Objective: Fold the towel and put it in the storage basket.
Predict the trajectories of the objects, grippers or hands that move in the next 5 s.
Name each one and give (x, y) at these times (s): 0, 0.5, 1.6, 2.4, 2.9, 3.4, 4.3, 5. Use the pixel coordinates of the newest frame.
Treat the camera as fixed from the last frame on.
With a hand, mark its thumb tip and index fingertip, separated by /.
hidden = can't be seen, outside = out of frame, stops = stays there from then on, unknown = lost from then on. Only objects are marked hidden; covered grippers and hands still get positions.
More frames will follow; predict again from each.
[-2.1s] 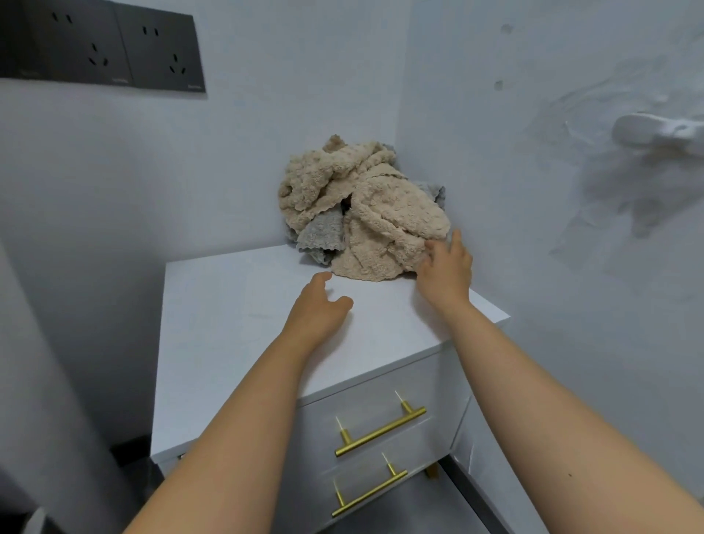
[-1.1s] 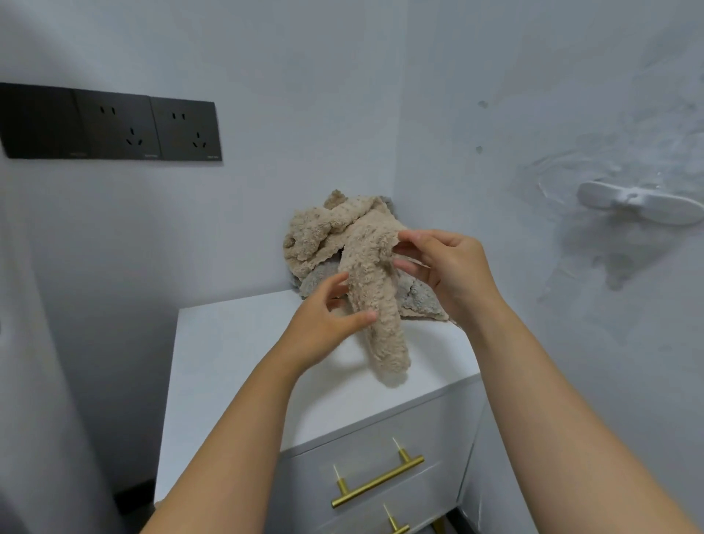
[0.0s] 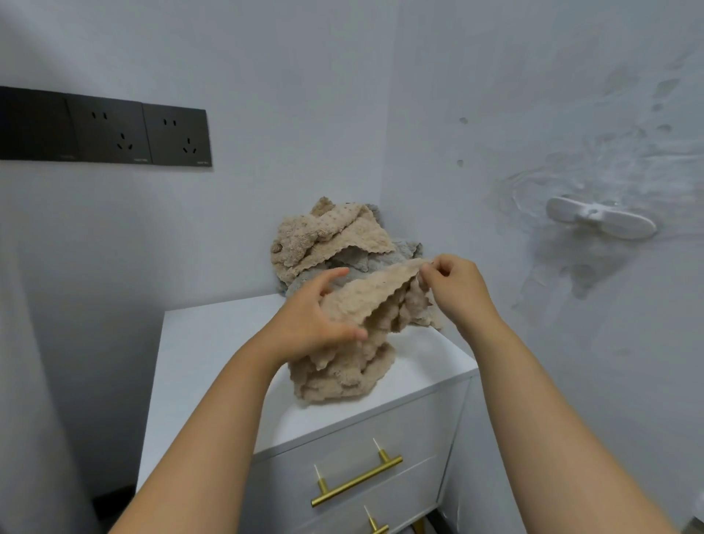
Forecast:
beige textured towel: (354, 330) (379, 333) (361, 426) (351, 424) (352, 377) (364, 361) (374, 371) (390, 413)
left hand: (367, 331)/(351, 268) (351, 316)/(358, 295) (326, 362)/(331, 352) (262, 348)/(268, 350) (270, 304)/(281, 301) (284, 314)/(284, 302) (297, 347)/(297, 335) (392, 389)/(373, 416)
right hand: (425, 267)/(422, 285) (430, 274)/(418, 281) (443, 348)/(446, 350) (428, 338)/(434, 336) (409, 298)/(413, 314) (436, 298)/(430, 310) (463, 371)/(462, 397) (449, 347)/(441, 339)

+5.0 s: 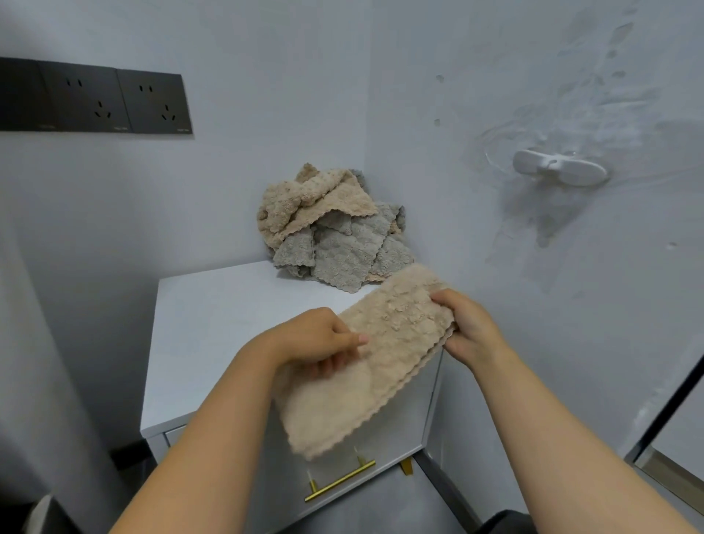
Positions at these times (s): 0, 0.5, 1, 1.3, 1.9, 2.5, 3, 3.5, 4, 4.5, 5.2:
beige textured towel: (368, 358) (394, 370) (354, 367) (345, 368) (334, 360) (330, 359) (332, 356) (332, 366) (333, 367) (334, 367) (341, 340)
left hand: (369, 335)/(352, 360) (377, 315)/(377, 304) (339, 285)/(338, 295) (309, 311)/(309, 301) (306, 292)/(286, 298) (297, 311)/(283, 311) (288, 306)/(289, 299) (286, 311)/(288, 311) (306, 316)/(283, 318) (304, 325)/(293, 309) (309, 305)/(298, 289)
right hand: (424, 298)/(417, 292) (403, 304)/(406, 294) (387, 301)/(405, 304) (364, 282)/(386, 289) (343, 295)/(355, 291) (350, 310)/(372, 302) (360, 300)/(362, 295) (361, 306)/(358, 304) (340, 307)/(369, 309) (341, 310)/(354, 307) (347, 294)/(351, 291)

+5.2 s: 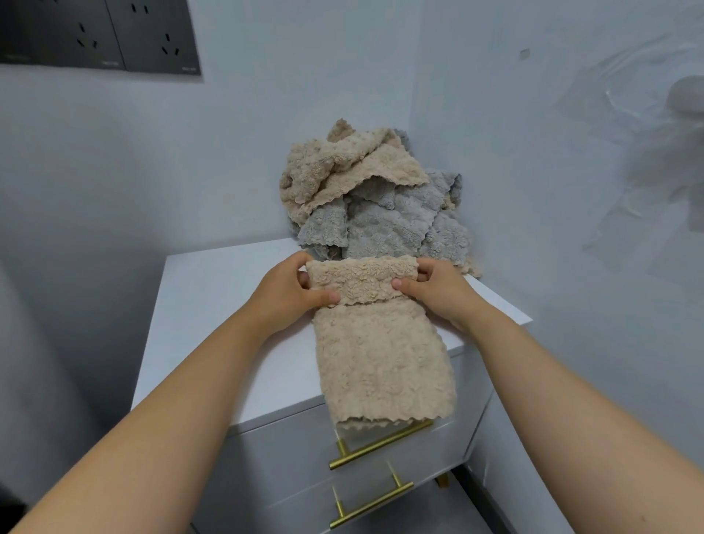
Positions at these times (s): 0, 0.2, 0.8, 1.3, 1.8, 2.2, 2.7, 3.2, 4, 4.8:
beige textured towel: (380, 341) (379, 343) (366, 335) (367, 349) (371, 349) (366, 334) (367, 298) (366, 298) (369, 317) (440, 289)
left hand: (341, 297)/(327, 275) (336, 305)/(329, 278) (303, 304)/(315, 287) (327, 282)/(327, 296) (340, 323)/(325, 315) (341, 311)/(322, 304) (334, 294)/(326, 269) (321, 305)/(320, 288) (345, 328)/(335, 296) (424, 315)/(417, 296)
right hand: (389, 284)/(392, 279) (387, 296)/(389, 282) (401, 302)/(396, 285) (396, 277)/(397, 296) (388, 310)/(391, 303) (385, 310)/(405, 309) (400, 292)/(401, 276) (410, 306)/(406, 282) (392, 318)/(385, 300) (465, 280)/(472, 269)

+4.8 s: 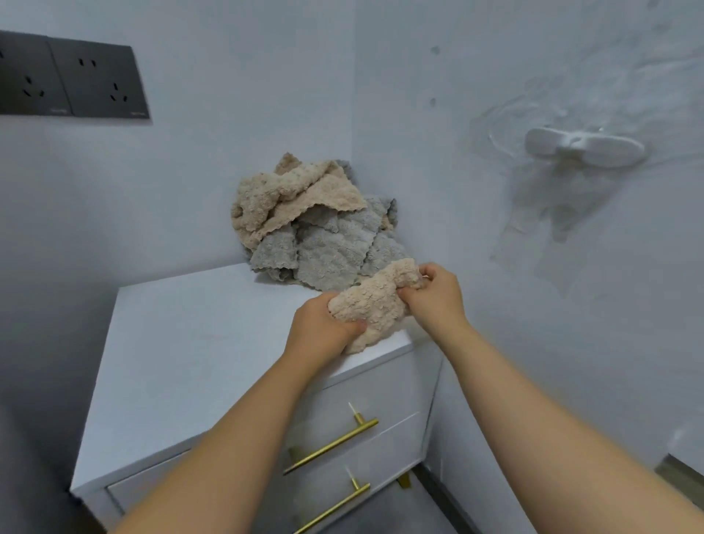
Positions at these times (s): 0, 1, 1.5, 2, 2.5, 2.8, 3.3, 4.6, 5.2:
beige textured towel: (376, 301) outside outside outside outside outside outside outside outside
left hand: (363, 325)/(356, 308) outside outside outside outside outside outside outside outside
right hand: (398, 291)/(402, 281) outside outside outside outside outside outside outside outside

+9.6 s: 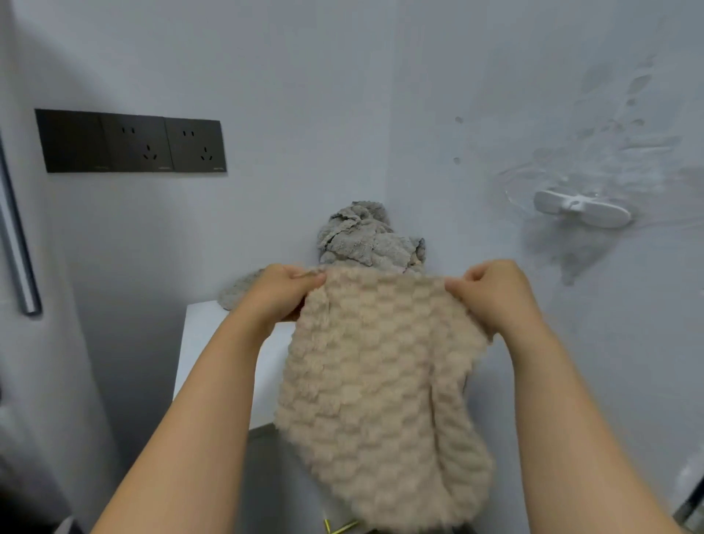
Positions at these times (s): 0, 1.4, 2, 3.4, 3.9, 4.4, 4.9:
beige textured towel: (383, 391) (346, 350) (345, 358) (429, 377) (418, 382) (408, 390) (367, 406)
left hand: (328, 277)/(322, 296) (271, 297)/(281, 300) (271, 360)/(277, 365) (406, 362)/(408, 346) (385, 320)/(393, 318) (388, 333)/(397, 328) (343, 343)/(327, 346)
right hand: (446, 284)/(464, 303) (408, 297)/(404, 306) (420, 356)/(428, 357) (420, 329)/(433, 319) (443, 327)/(449, 322) (445, 313)/(437, 320) (390, 331)/(414, 332)

